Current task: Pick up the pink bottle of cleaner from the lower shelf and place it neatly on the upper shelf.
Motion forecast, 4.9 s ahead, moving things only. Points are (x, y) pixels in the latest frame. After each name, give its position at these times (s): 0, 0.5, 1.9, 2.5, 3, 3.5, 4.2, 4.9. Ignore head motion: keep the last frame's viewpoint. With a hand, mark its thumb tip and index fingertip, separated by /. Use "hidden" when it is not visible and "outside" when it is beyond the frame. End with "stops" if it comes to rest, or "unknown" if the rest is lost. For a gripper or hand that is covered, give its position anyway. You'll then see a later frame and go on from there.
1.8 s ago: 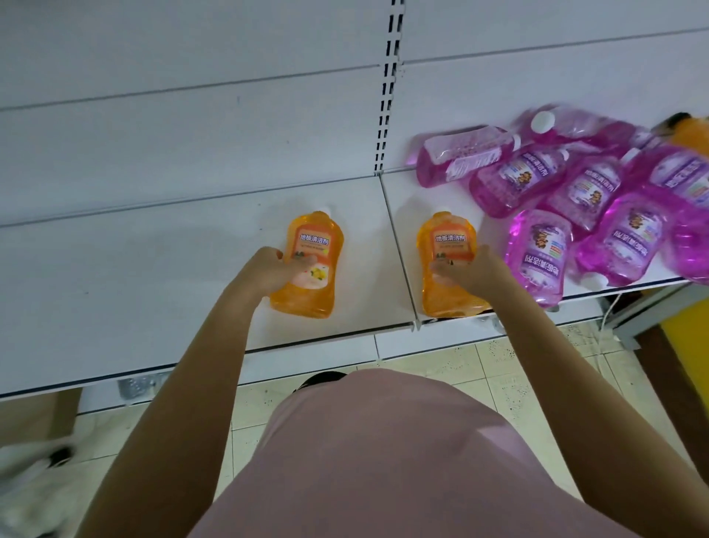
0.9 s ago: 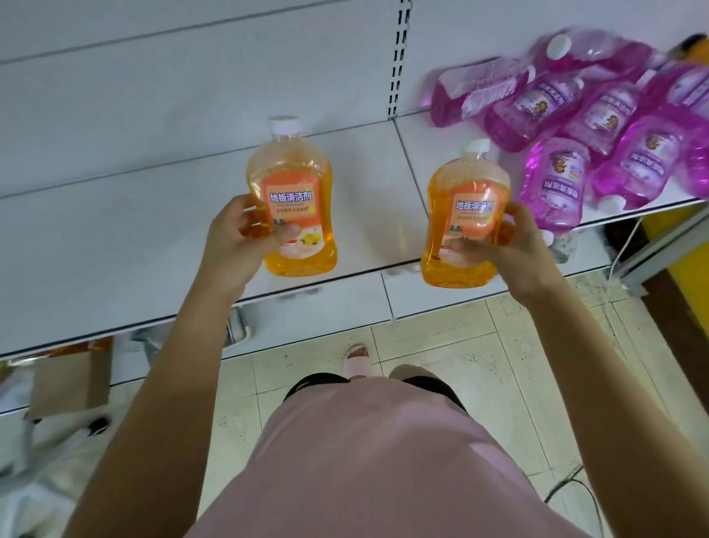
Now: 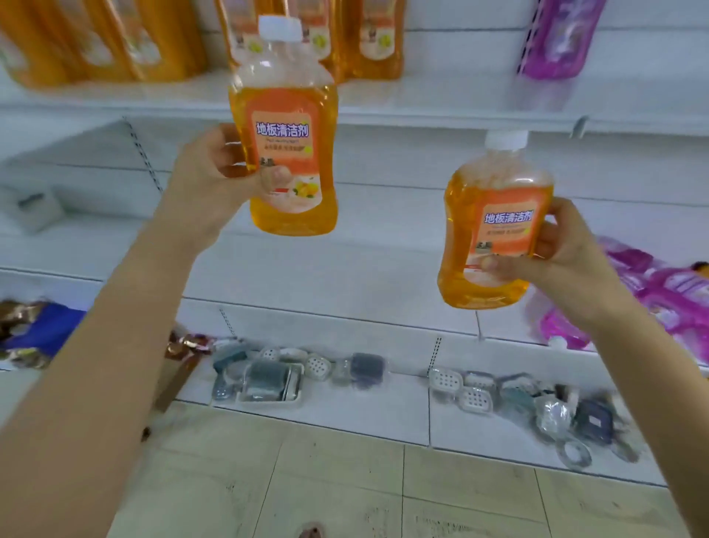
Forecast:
orange floor cleaner bottle: (286, 139) outside (240, 27) (242, 33) stops
orange floor cleaner bottle: (494, 227) outside (373, 17) stops
pink floor cleaner bottle: (565, 325) (565, 325) (565, 325) (565, 325) (565, 325) (565, 325) (568, 314) (515, 315)
left hand: (290, 172)/(271, 134) outside (230, 30)/(225, 15) (235, 44)/(238, 29) (418, 321)/(423, 311) (482, 382)/(477, 374) (594, 322)/(553, 304) (520, 306)/(503, 286)
right hand: (479, 283)/(517, 210) (376, 29)/outside (324, 86)/(327, 76) (364, 109)/(380, 91) (512, 380)/(516, 363) (592, 473)/(591, 464) (664, 347)/(653, 340) (638, 363)/(635, 328)

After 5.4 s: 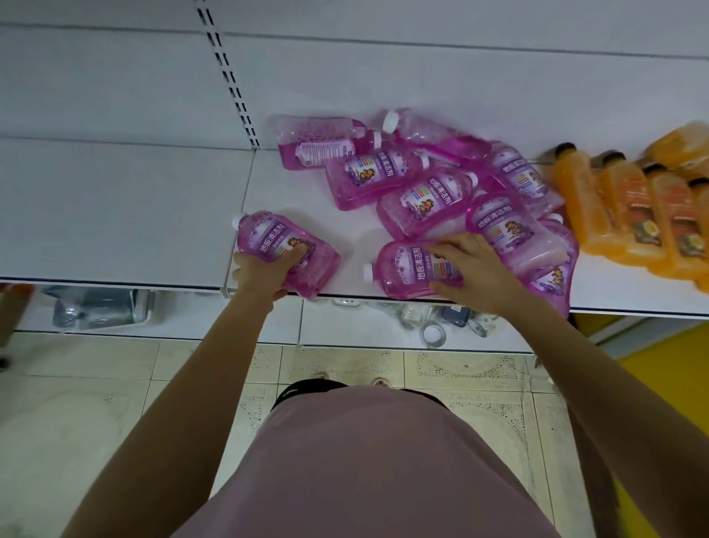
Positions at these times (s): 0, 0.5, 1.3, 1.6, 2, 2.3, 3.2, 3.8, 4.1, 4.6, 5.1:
pink floor cleaner bottle: (288, 252) (292, 251) (302, 206) (288, 223) (159, 270) outside hidden hidden hidden hidden hidden
pink floor cleaner bottle: (512, 231) (507, 234) (493, 225) (477, 269) (390, 416) (362, 503) hidden outside outside outside outside
left hand: (306, 245)/(263, 248) (307, 251)/(272, 241) (311, 234)/(284, 195) (291, 264)/(272, 206) (159, 344)/(131, 249) outside unknown
right hand: (428, 288)/(431, 256) (498, 237)/(527, 242) (489, 243)/(503, 224) (473, 302)/(483, 261) (382, 454)/(409, 399) outside/(404, 431) unknown

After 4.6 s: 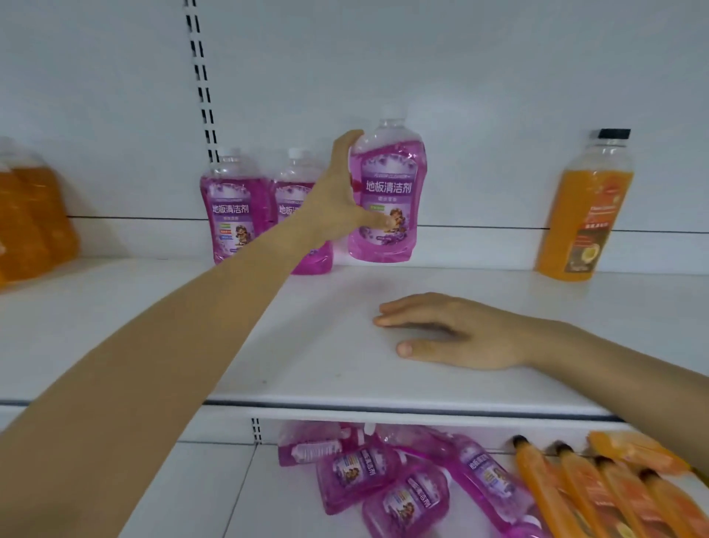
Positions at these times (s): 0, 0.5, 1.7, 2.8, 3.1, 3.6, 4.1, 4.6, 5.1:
pink floor cleaner bottle: (387, 191) (376, 216) (363, 221) stops
pink floor cleaner bottle: (408, 501) (408, 501) (408, 501) (408, 501) (408, 501) (410, 502) (397, 522) (364, 484) outside
left hand: (388, 231)/(364, 140) (379, 245)/(359, 157) (198, 353)/(208, 316) outside outside (392, 531)/(386, 488) (392, 526)/(372, 511) (366, 499)/(348, 479) outside
right hand: (394, 349)/(367, 319) (393, 350)/(366, 317) (410, 439)/(426, 378) outside outside outside outside outside outside

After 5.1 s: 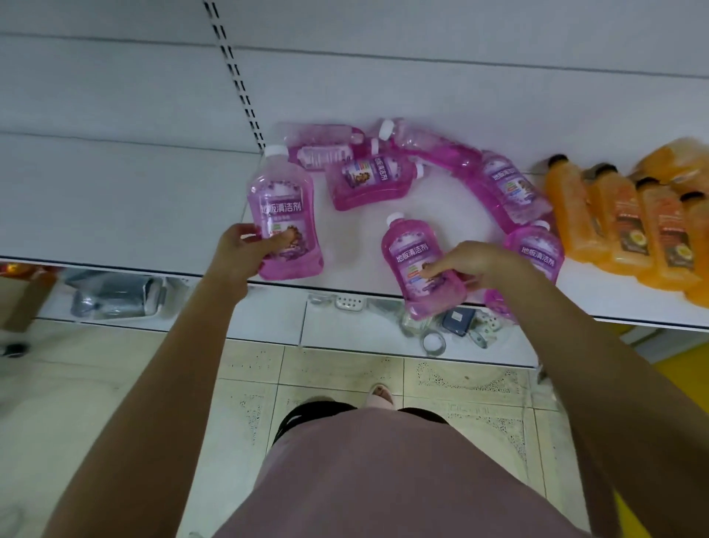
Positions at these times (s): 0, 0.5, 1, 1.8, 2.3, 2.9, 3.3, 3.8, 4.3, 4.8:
pink floor cleaner bottle: (284, 216) (197, 247) hidden hidden outside outside stops
pink floor cleaner bottle: (422, 267) (386, 321) (157, 537) hidden hidden outside outside outside stops
left hand: (288, 237)/(267, 229) (213, 270)/(210, 242) unknown
right hand: (419, 279)/(429, 276) (385, 348)/(396, 323) outside/(281, 397) unknown

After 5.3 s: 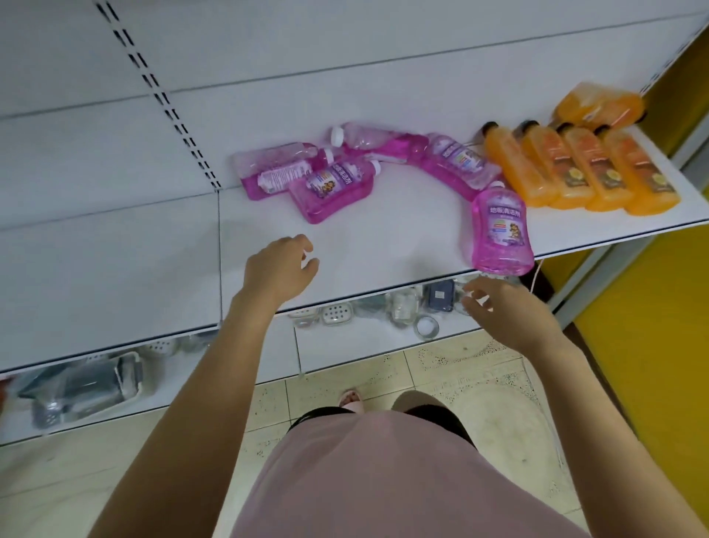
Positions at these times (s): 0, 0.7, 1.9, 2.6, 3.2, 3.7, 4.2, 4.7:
pink floor cleaner bottle: (333, 186) (339, 193) (310, 249) (283, 268) hidden hidden hidden hidden
pink floor cleaner bottle: (502, 228) (500, 229) (428, 251) (451, 321) outside hidden outside outside
left hand: (316, 253)/(309, 241) (336, 225)/(317, 187) (318, 254)/(311, 256) (294, 300)/(274, 272) unknown
right hand: (465, 296)/(463, 290) (501, 225)/(516, 201) (420, 256)/(429, 259) (448, 360)/(452, 323) outside unknown

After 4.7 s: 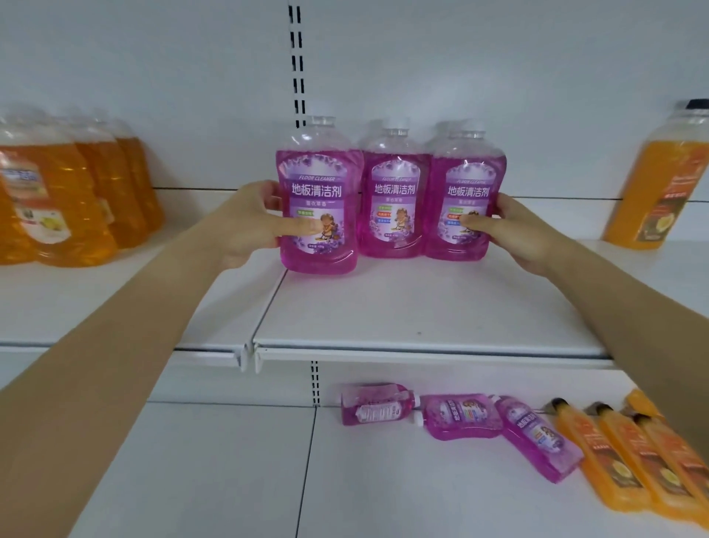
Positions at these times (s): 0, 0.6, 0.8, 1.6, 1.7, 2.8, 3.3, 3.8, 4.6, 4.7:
pink floor cleaner bottle: (377, 404) (377, 404) (377, 404) (377, 404) (377, 404) (383, 401) (372, 431) (364, 463) (353, 492) (352, 490)
pink floor cleaner bottle: (460, 416) (460, 416) (460, 416) (460, 416) (460, 416) (460, 416) (456, 415) (453, 434) (484, 523) outside
left hand: (320, 226)/(312, 196) (318, 242)/(293, 196) (283, 220)/(256, 176) outside outside (368, 414)/(366, 389) (368, 457)/(351, 426) (371, 483)/(344, 462) (363, 490)/(352, 495) (360, 495)/(349, 490)
right hand: (458, 222)/(461, 201) (401, 302)/(398, 281) (414, 302)/(411, 285) outside outside outside/(476, 524) (474, 438)/(469, 412) (469, 449)/(471, 422) (477, 537)/(486, 536) outside

